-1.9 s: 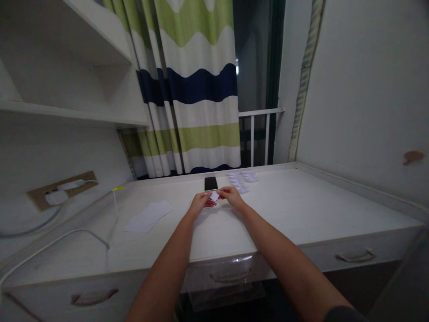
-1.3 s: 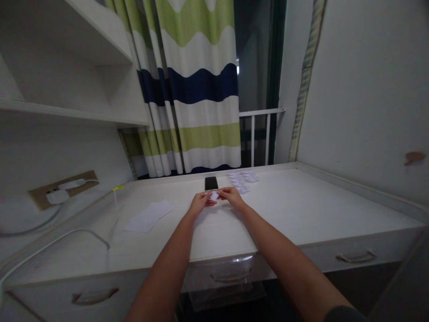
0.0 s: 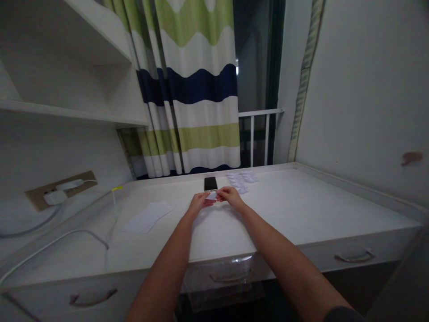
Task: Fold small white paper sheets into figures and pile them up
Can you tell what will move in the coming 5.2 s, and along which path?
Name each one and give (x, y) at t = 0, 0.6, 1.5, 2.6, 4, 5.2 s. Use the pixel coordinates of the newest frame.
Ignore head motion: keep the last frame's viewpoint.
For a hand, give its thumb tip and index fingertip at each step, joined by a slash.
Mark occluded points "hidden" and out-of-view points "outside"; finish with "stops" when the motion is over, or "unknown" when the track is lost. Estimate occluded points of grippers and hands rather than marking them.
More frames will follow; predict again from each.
left hand: (212, 192)/(214, 195) (216, 198)/(215, 196) (215, 197)/(212, 194) (213, 195)/(210, 194) (218, 200)/(215, 200) (220, 203)/(219, 206)

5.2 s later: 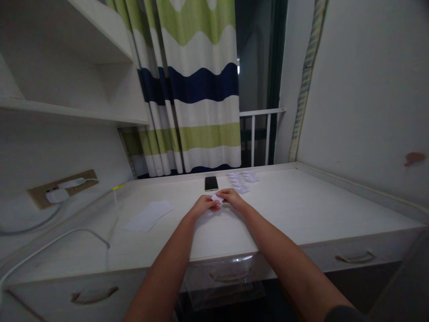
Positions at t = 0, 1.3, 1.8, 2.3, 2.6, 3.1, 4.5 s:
left hand: (221, 202)/(220, 205) (221, 201)/(220, 206) (220, 199)/(218, 204) (216, 196)/(214, 197) (215, 195)/(214, 197) (216, 197)/(214, 200) (208, 188)/(207, 191)

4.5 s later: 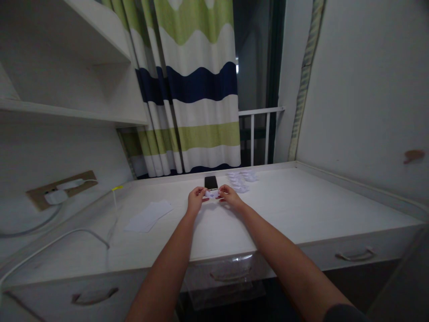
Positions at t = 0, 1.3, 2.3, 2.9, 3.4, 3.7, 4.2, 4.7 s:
left hand: (208, 188)/(207, 191) (213, 192)/(208, 193) stops

